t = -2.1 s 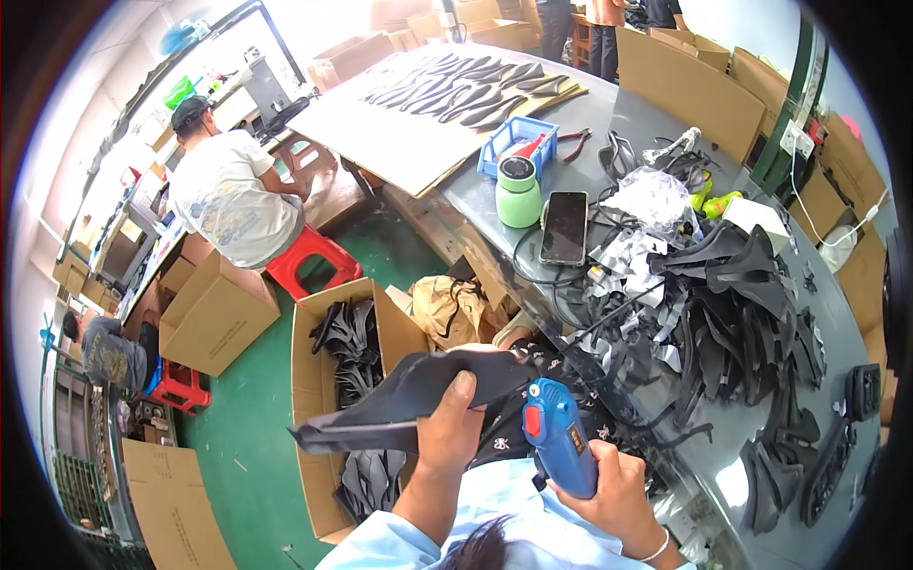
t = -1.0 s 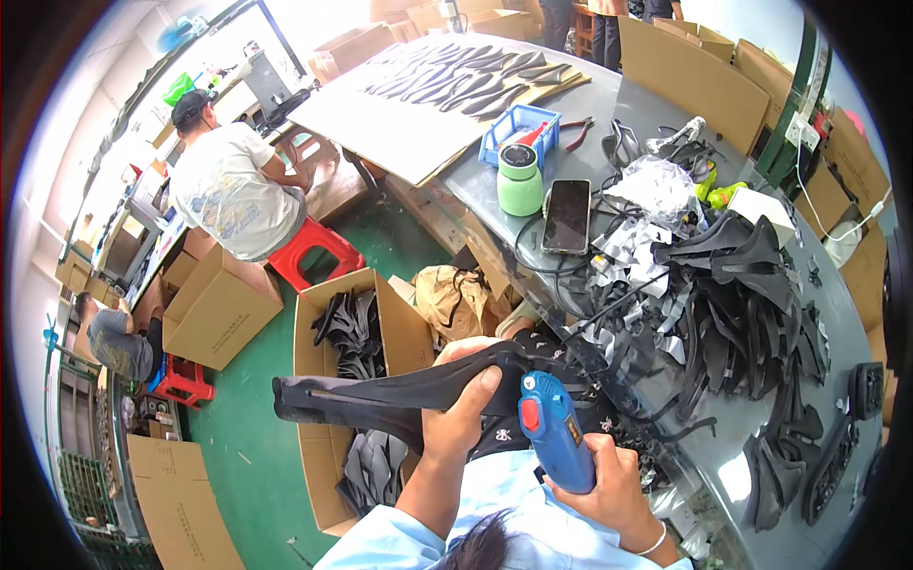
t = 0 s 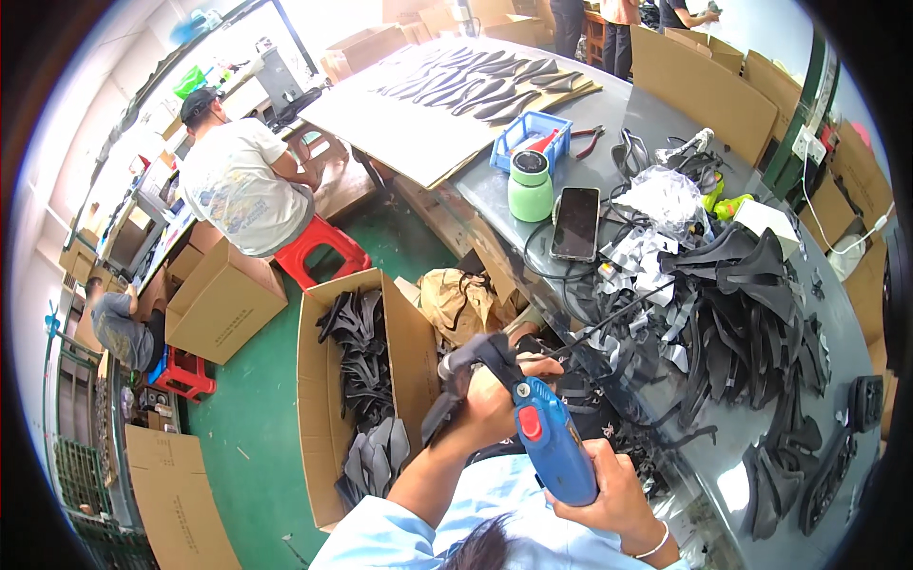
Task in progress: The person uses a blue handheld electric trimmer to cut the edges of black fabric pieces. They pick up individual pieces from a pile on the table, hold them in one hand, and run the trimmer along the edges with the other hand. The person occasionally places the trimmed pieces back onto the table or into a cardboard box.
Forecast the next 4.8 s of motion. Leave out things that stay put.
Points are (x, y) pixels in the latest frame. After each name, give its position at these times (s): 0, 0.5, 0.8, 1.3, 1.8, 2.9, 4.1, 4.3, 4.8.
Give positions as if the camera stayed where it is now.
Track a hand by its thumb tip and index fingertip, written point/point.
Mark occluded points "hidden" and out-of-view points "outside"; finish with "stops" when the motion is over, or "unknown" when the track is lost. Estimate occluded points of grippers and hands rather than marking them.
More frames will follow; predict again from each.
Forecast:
blue electric trimmer: (553, 440) (587, 398) (533, 442) (562, 436) (566, 437) (538, 452) (549, 433) (550, 430) (546, 438)
black forked fabric piece: (468, 373) (483, 383) (455, 389) (451, 416) (427, 407) (421, 376) (464, 405) (463, 402) (477, 396)
left hand: (549, 393)/(554, 372) (544, 452)/(551, 427) (476, 353)/(497, 319) (491, 375)/(492, 345) (505, 394)/(515, 371) (511, 409)/(535, 383) (488, 388)/(472, 349) (489, 385)/(483, 342) (504, 401)/(521, 359)
right hand: (550, 497)/(574, 454) (559, 464)/(597, 420) (532, 497)/(564, 450) (560, 487)/(588, 447) (569, 487)/(593, 447) (550, 495)/(569, 459) (543, 487)/(574, 448) (553, 479)/(578, 443) (551, 486)/(576, 448)

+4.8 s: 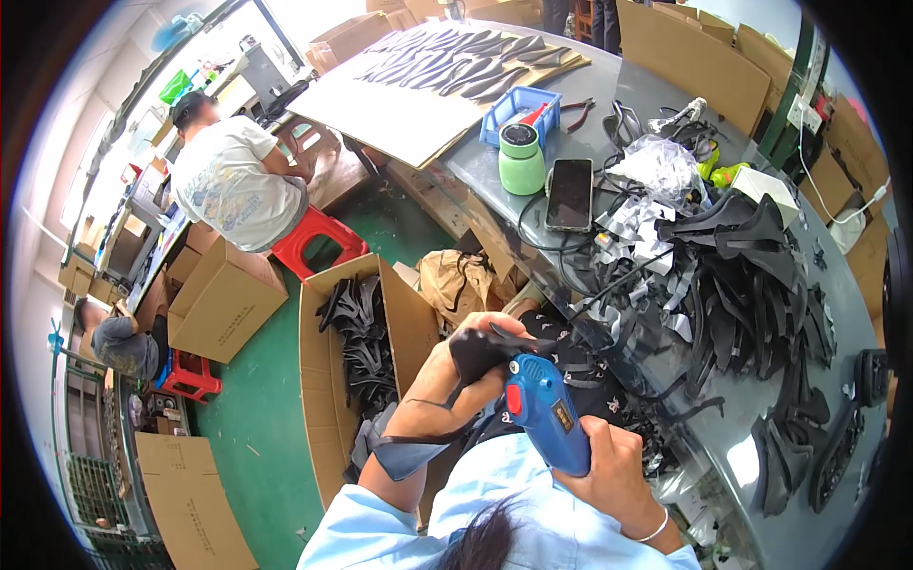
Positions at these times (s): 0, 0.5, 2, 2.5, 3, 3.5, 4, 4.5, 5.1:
blue electric trimmer: (548, 413) (551, 413) (575, 406) (586, 407) (563, 422) (590, 407) (583, 411) (634, 417) (737, 388)
black forked fabric piece: (474, 370) (458, 446) (437, 331) (437, 330) (422, 315) (370, 410) (385, 435) stops
black forked fabric piece: (725, 222) (725, 222) (725, 222) (725, 222) (725, 222) (725, 222) (725, 222) (725, 222) (700, 251)
left hand: (502, 375)/(517, 331) (514, 420)/(541, 379) (457, 364)/(474, 333) (443, 357)/(463, 324) (482, 369)/(493, 343) (379, 402)/(383, 403) (412, 436)/(416, 437) (634, 273)/(635, 276) (641, 298)/(645, 281)
right hand: (556, 463)/(579, 423) (557, 457)/(587, 417) (566, 460)/(598, 418) (581, 459)/(611, 418) (571, 467)/(593, 429) (581, 456)/(606, 422) (573, 461)/(598, 426) (599, 457)/(643, 430) (692, 406)/(715, 396)

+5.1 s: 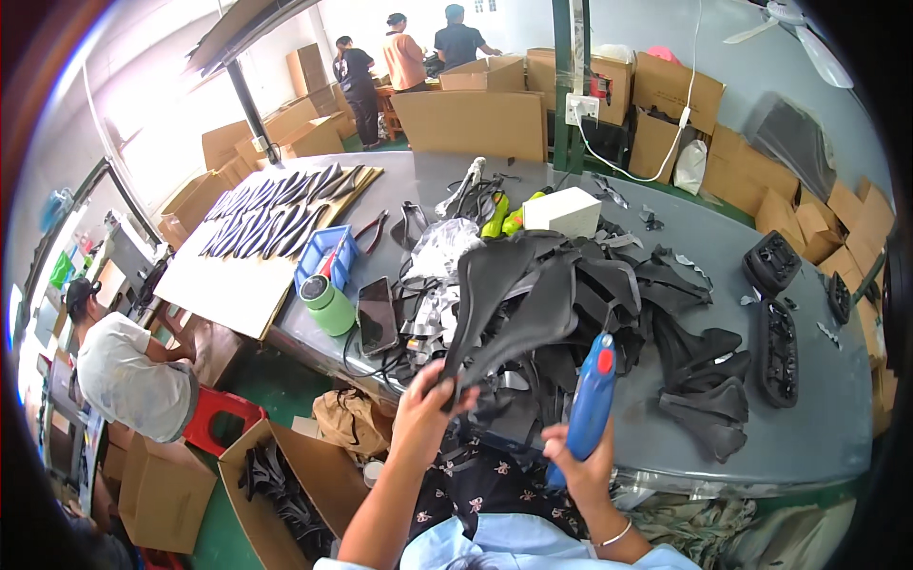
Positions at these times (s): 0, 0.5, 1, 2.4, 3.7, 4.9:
blue electric trimmer: (589, 403) (491, 402) (464, 449) (428, 421) (410, 502) (427, 498)
black forked fabric piece: (506, 306) (454, 475) (412, 468) (443, 501) (324, 525) (295, 520)
left hand: (449, 383)/(451, 365) (412, 486)/(431, 466) (340, 468)/(367, 448) (401, 492)/(409, 473) (306, 509)/(306, 466) (306, 488)/(295, 463)
right hand: (544, 445)/(574, 420) (482, 451)/(500, 414) (459, 501)/(488, 461) (431, 481)/(449, 434) (428, 549)/(434, 501) (452, 533)/(447, 499)

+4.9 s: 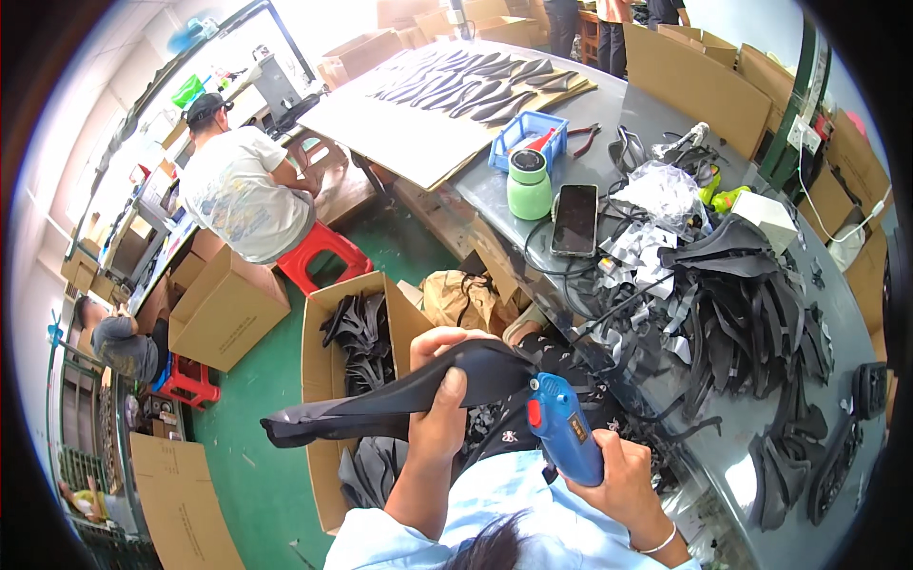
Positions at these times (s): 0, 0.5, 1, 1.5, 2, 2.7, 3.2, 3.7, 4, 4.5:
blue electric trimmer: (565, 427) (554, 431) (551, 433) (540, 437) (547, 431) (561, 419) (554, 429) (545, 436) (548, 435) (552, 449)
black forked fabric piece: (407, 399) (406, 397) (387, 329) (453, 366) (468, 405) (445, 421) (418, 435) (423, 436) (411, 438) (391, 396)
left hand: (468, 374)/(462, 339) (486, 374)/(478, 347) (495, 387)/(503, 360) (529, 401)/(533, 369) (541, 427)/(544, 404) (476, 339)/(473, 323) (453, 381)/(453, 347) (471, 390)/(470, 359) (486, 397)/(493, 369) (480, 408)/(495, 393)
right hand: (565, 474)/(590, 438) (548, 483)/(580, 442) (559, 481)/(582, 443) (545, 488)/(564, 448) (549, 486)/(577, 439) (549, 481)/(579, 433) (546, 484)/(577, 437) (541, 490)/(572, 445) (546, 488)/(575, 444) (569, 490)/(581, 453)

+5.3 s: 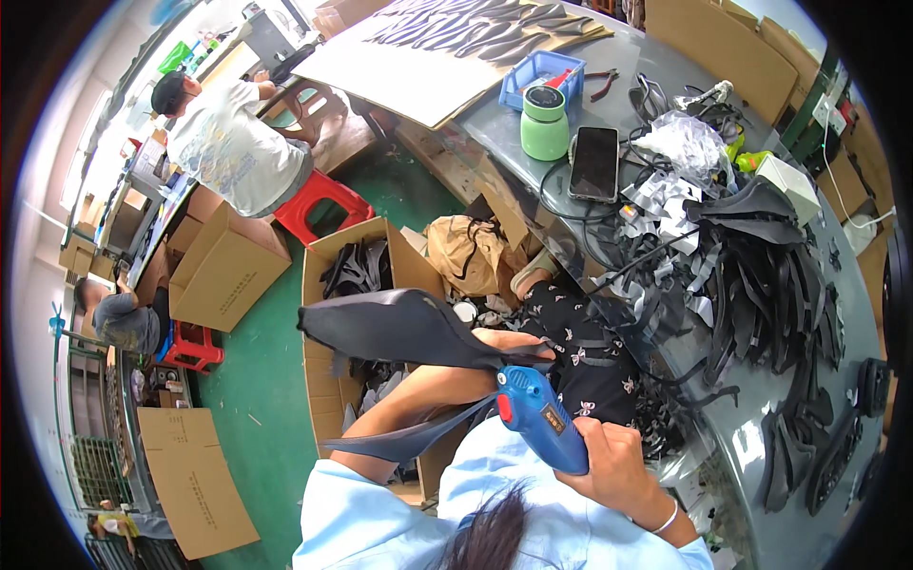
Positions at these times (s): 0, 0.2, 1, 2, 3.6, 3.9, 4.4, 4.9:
blue electric trimmer: (542, 419) (551, 407) (557, 399) (553, 403) (579, 388) (585, 393) (565, 404) (590, 394)
black forked fabric piece: (414, 353) (430, 337) (462, 365) (479, 358) (438, 334) (430, 310) (413, 302) (369, 397)
left hand: (517, 375)/(542, 350) (503, 363)/(519, 313) (479, 344)/(453, 304) (517, 366)/(533, 330) (477, 367)/(480, 327) (445, 351)/(465, 311) (479, 355)/(492, 324) (374, 388)/(380, 387)
right hand: (558, 460)/(575, 424) (560, 452)/(581, 416) (552, 456)/(584, 413) (565, 451)/(587, 413) (568, 444)/(604, 400) (582, 444)/(612, 404) (574, 446)/(597, 413) (587, 442)/(610, 409)

